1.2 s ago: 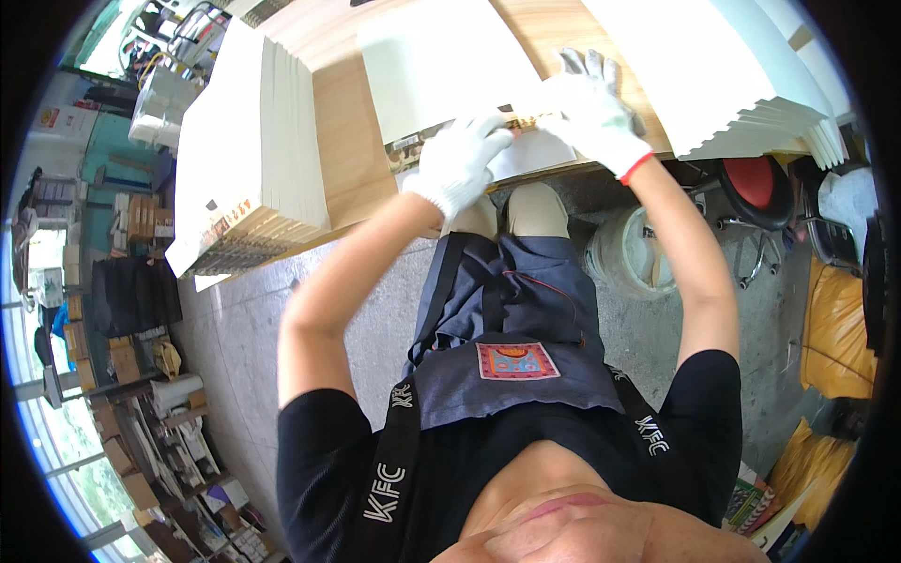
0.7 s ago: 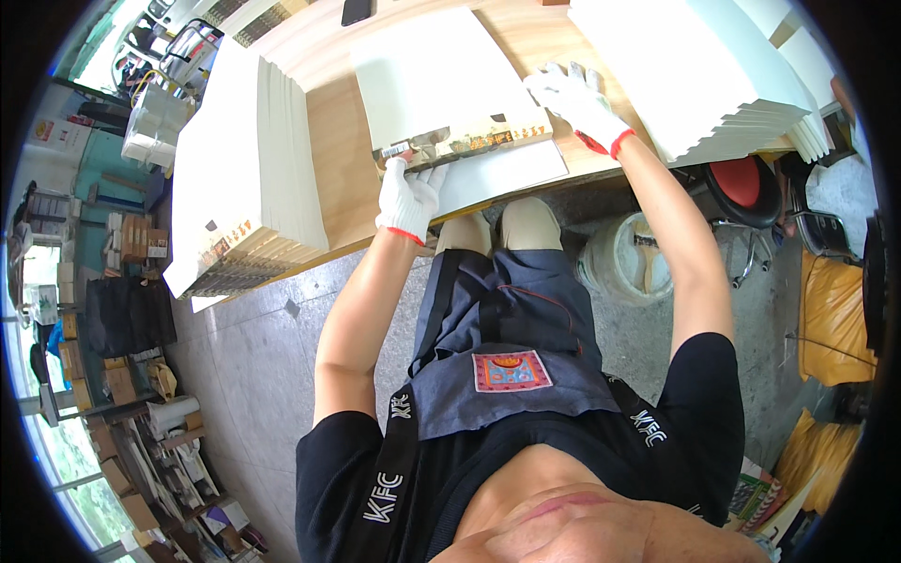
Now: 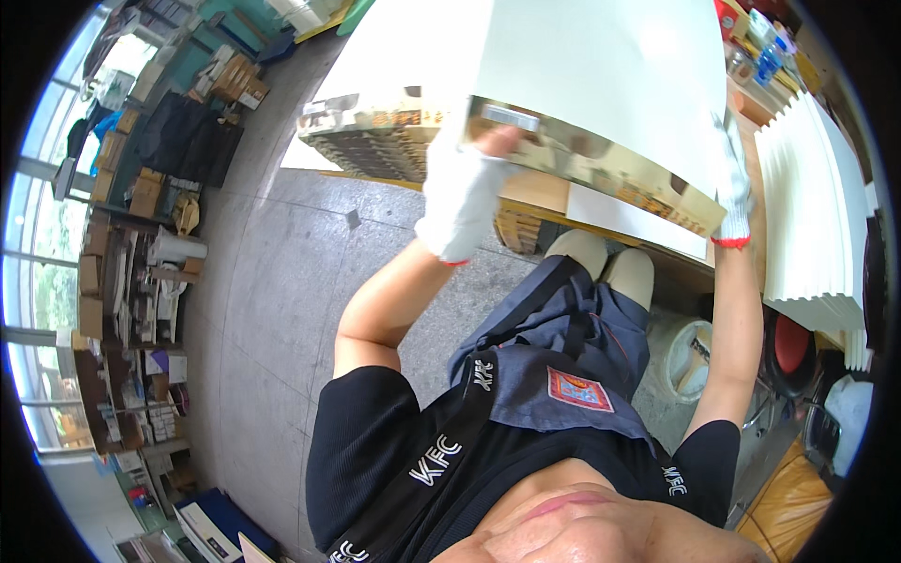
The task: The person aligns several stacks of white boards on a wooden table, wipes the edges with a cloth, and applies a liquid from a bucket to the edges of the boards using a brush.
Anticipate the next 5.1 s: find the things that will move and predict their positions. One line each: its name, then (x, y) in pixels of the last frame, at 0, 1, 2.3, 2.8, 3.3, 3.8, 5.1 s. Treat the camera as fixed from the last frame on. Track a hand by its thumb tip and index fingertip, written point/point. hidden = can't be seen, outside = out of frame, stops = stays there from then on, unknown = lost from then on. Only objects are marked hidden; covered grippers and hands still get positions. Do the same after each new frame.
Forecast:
white board with printed edge: (598, 99) (428, 50) hidden hidden hidden hidden hidden
wide wooden-handled brush: (705, 360) (705, 360) (694, 349) (713, 369) (727, 369) (666, 348) (702, 379)
round white bucket lid: (715, 359) (715, 359) (695, 363) (685, 356) (659, 428) (624, 424) (636, 417)
left hand: (506, 121)/(496, 99) (298, 107)/(304, 104) (664, 338)/(657, 335) (652, 343)/(644, 317) (649, 398)/(660, 383) (628, 397)/(643, 390) (641, 392)/(653, 379)
right hand: (716, 126)/(702, 97) (468, 58)/(481, 54) (664, 373)/(675, 375) (689, 396)/(690, 390) (710, 393)/(719, 384) (661, 349)/(658, 355) (691, 412)/(684, 415)

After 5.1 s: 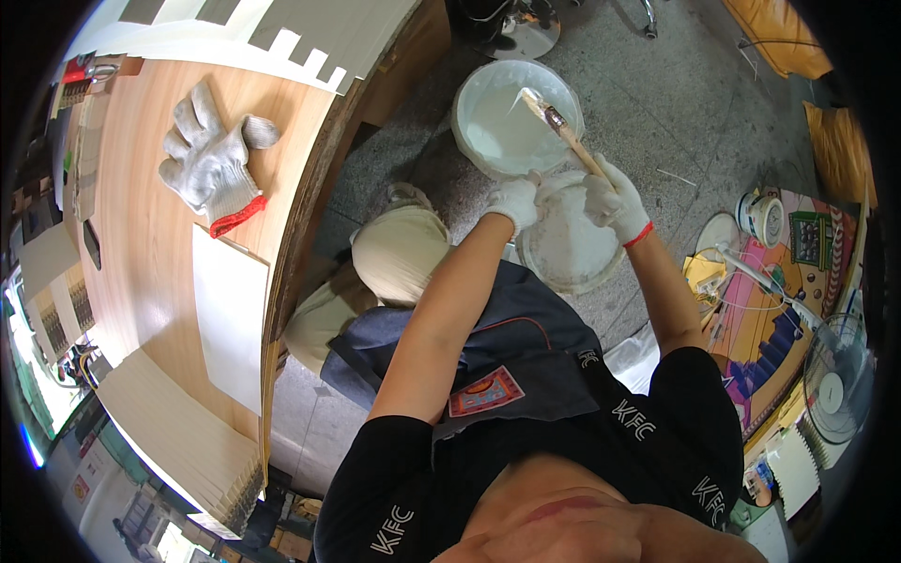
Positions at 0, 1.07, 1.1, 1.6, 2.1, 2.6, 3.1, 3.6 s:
wide wooden-handled brush: (555, 121) (586, 2) outside outside outside outside outside (366, 44)
round white bucket lid: (570, 235) (522, 119) stops
left hand: (540, 212)/(532, 181) (468, 134)/(439, 105) (468, 142)/(445, 112) unknown
right hand: (600, 154)/(597, 177) (616, 81)/(603, 47) (606, 62)/(593, 22) (485, 7)/outside outside outside outside (374, 139)/(390, 81)

